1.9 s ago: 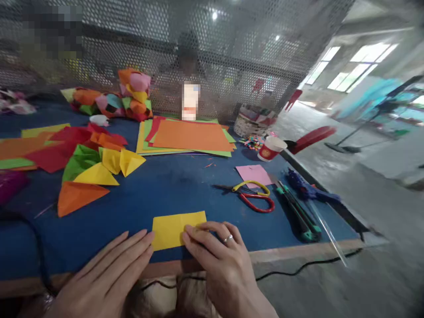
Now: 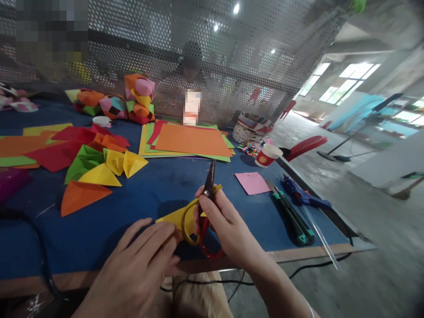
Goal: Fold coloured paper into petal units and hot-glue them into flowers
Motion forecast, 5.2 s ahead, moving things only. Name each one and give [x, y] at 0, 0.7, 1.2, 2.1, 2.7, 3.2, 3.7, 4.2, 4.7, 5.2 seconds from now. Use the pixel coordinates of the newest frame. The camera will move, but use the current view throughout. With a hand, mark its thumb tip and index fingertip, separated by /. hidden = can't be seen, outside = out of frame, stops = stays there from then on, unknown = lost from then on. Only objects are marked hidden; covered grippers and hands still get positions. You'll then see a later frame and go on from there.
yellow paper square: [178, 223] [182, 222] [184, 223] [177, 229] [170, 231] [172, 230] [183, 225] stops
scissors with red and yellow handles: [206, 208] [216, 197] [223, 194] [199, 207] [182, 213] [186, 216] [219, 201] [247, 181] [246, 194] [246, 194]
left hand: [171, 254]/[181, 243] [167, 263]/[186, 250] [166, 262]/[183, 244] [154, 260]/[166, 245] [153, 258]/[159, 241] [153, 258]/[159, 237] [155, 258]/[161, 236] [156, 258]/[163, 236] [159, 260]/[163, 230] [158, 257]/[162, 230]
right hand: [199, 193]/[195, 199] [209, 185]/[206, 190] [214, 182]/[215, 187] [191, 193]/[188, 198] [172, 197]/[171, 205] [178, 198]/[177, 204] [210, 187]/[210, 192] [236, 180]/[238, 182] [219, 200]/[216, 194] [200, 217]/[201, 217]

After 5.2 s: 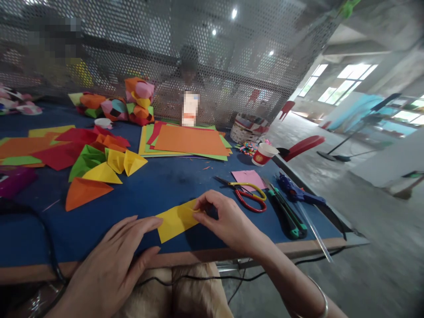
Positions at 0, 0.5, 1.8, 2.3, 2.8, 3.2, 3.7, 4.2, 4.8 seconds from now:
left hand: [157, 248]/[161, 223] [168, 242]/[182, 225] [159, 256]/[174, 249] unknown
right hand: [197, 211]/[197, 211] [203, 240]/[192, 247] [195, 239]/[195, 240] [185, 226]/[190, 232] [186, 224]/[190, 231] [188, 222]/[192, 229] [185, 227]/[188, 231] [188, 225]/[189, 230] [185, 218]/[187, 223]

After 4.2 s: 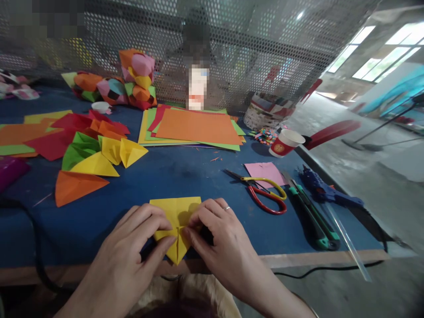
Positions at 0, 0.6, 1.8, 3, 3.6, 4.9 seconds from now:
yellow paper square: [177, 223] [178, 214] stops
left hand: [171, 229]/[170, 236] [174, 217]/[174, 225] [167, 268]/[183, 242] [172, 278]/[184, 244] [175, 279]/[183, 244] [155, 262]/[153, 216]
right hand: [191, 227]/[191, 233] [188, 218]/[190, 224] [190, 218]/[190, 223] [199, 219]/[202, 208] [202, 218]/[196, 214] [181, 269]/[169, 253]

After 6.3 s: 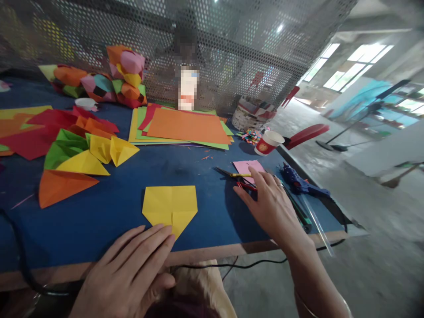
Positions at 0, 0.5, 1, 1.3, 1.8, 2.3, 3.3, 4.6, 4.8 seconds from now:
yellow paper square: [170, 208] [170, 209] [166, 209] [164, 210] [163, 208] [168, 208] [170, 210] [171, 210] [179, 210]
scissors with red and yellow handles: [240, 179] [251, 180] [198, 219] [189, 208] [184, 208] [204, 192] [218, 201] [211, 238] [222, 242]
left hand: [170, 268]/[176, 239] [171, 275]/[175, 241] [168, 282]/[170, 250] [167, 286]/[164, 246] [167, 283]/[167, 246] [173, 285]/[177, 243] [179, 273]/[178, 240] [180, 275]/[178, 239] [184, 271]/[180, 236]
right hand: [237, 186]/[244, 169] [251, 181]/[248, 175] [189, 202]/[188, 198] [179, 195]/[180, 192] [177, 199]/[178, 197] [195, 184]/[197, 180] [202, 185]/[200, 175] [200, 210]/[191, 215] [210, 220]/[201, 227]

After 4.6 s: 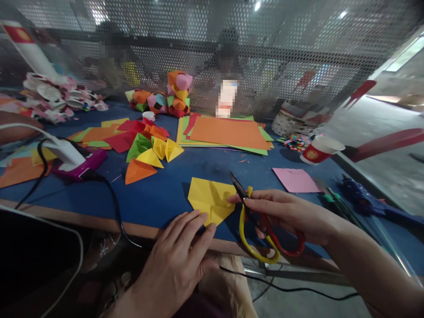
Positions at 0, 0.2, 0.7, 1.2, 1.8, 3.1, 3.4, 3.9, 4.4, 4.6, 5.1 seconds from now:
yellow paper square: [212, 200] [219, 201] [222, 203] [219, 212] [222, 210] [222, 206] [223, 213] [222, 206] [222, 203] stops
scissors with red and yellow handles: [257, 217] [266, 225] [278, 191] [209, 187] [206, 173] [203, 164] [200, 181] [202, 162] [241, 157] [263, 168] [255, 175]
left hand: [219, 257]/[217, 227] [222, 255]/[218, 225] [219, 257]/[215, 229] [211, 260]/[213, 235] [211, 258]/[213, 234] [211, 253]/[214, 235] [211, 254]/[213, 235] [209, 253]/[213, 235] [208, 253]/[213, 234] [209, 251]/[214, 234] [221, 251]/[229, 227]
right hand: [242, 202]/[230, 208] [250, 212]/[239, 221] [267, 172]/[259, 174] [193, 175]/[204, 185] [192, 171]/[200, 171] [193, 158]/[198, 157] [188, 176]/[195, 176] [191, 160]/[197, 158] [231, 156]/[237, 162] [260, 173]/[259, 172] [255, 178]/[259, 173]

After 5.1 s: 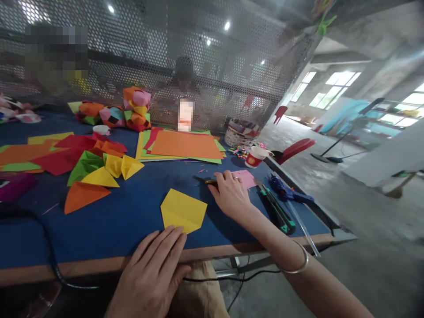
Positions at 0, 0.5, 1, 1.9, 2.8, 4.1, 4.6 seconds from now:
yellow paper square: [182, 211] [183, 212] [176, 223] [166, 216] [167, 216] [172, 218] [174, 218]
scissors with red and yellow handles: [212, 183] [221, 188] stops
left hand: [183, 261]/[189, 236] [183, 259]/[189, 238] [166, 246]/[171, 229] [154, 254]/[167, 244] [161, 261]/[172, 239] [162, 265]/[166, 249] [162, 263]/[165, 246]
right hand: [212, 185]/[215, 180] [204, 202]/[192, 197] [194, 240]/[177, 239] [174, 225]/[180, 227] [175, 229]/[175, 218] [196, 217]/[189, 198] [195, 202]/[185, 202]

